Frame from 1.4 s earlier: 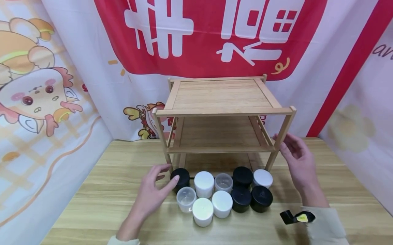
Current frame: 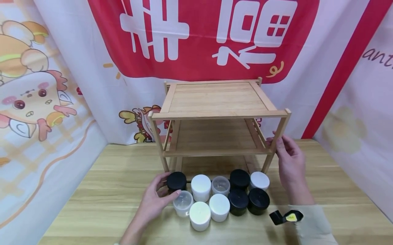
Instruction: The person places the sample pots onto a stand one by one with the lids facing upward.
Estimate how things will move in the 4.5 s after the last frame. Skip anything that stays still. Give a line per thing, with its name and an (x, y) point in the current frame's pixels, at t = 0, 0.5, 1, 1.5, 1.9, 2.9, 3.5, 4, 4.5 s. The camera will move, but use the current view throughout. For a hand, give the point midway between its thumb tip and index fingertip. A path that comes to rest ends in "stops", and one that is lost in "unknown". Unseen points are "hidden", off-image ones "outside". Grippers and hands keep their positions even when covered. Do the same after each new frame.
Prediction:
black lidded sample pot: (177, 183) (177, 183) (175, 182) (173, 181) (171, 179) (183, 146) (190, 119) (204, 99) (214, 90)
left hand: (173, 181) (173, 181) (171, 179) (169, 177) (168, 174) (177, 138) (183, 109) (198, 88) (209, 78)

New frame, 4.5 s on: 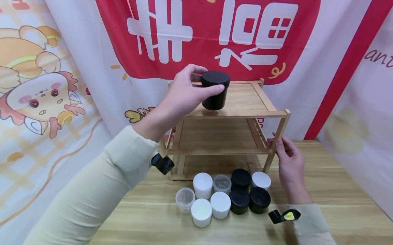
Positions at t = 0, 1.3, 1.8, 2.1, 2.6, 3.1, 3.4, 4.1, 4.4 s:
black lidded sample pot: (215, 90) (233, 88) (237, 85) (239, 84) (240, 82) (240, 80) (240, 80) (247, 78) (247, 78)
left hand: (211, 79) (230, 78) (234, 76) (236, 76) (237, 75) (235, 77) (234, 78) (240, 76) (240, 75)

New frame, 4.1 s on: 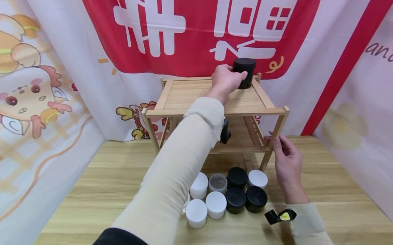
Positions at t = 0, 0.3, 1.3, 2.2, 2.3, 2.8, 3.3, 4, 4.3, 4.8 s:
left hand: (237, 71) (236, 70) (234, 70) (211, 72) (211, 76) (203, 107) (199, 139) (188, 172) (185, 175) (186, 181)

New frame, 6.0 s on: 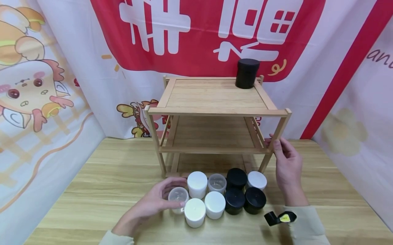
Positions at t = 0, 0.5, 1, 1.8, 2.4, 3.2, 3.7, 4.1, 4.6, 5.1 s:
clear plastic sample pot: (179, 199) (178, 201) (179, 199) (178, 195) (178, 193) (176, 187) (179, 177) (179, 167) (184, 155) (193, 141)
left hand: (182, 190) (178, 198) (178, 199) (176, 192) (177, 190) (174, 181) (176, 170) (177, 160) (181, 146) (191, 132)

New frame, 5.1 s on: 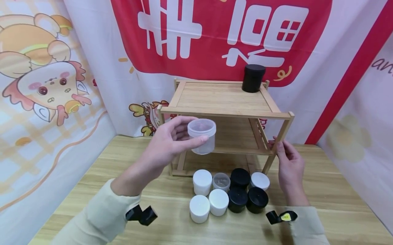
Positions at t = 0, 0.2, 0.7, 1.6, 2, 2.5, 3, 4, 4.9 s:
clear plastic sample pot: (202, 136) (207, 130) (222, 117) (246, 88) (249, 88) (255, 93) (261, 94) (260, 92) (258, 88)
left hand: (199, 130) (203, 124) (219, 107) (243, 80) (246, 80) (252, 86) (257, 87) (253, 91) (253, 87)

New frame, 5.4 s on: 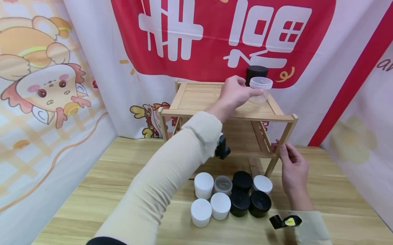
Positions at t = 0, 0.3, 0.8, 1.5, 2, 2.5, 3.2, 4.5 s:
left hand: (250, 86) (238, 82) (221, 110) (191, 168) (188, 180) (189, 186) (191, 196) (195, 209)

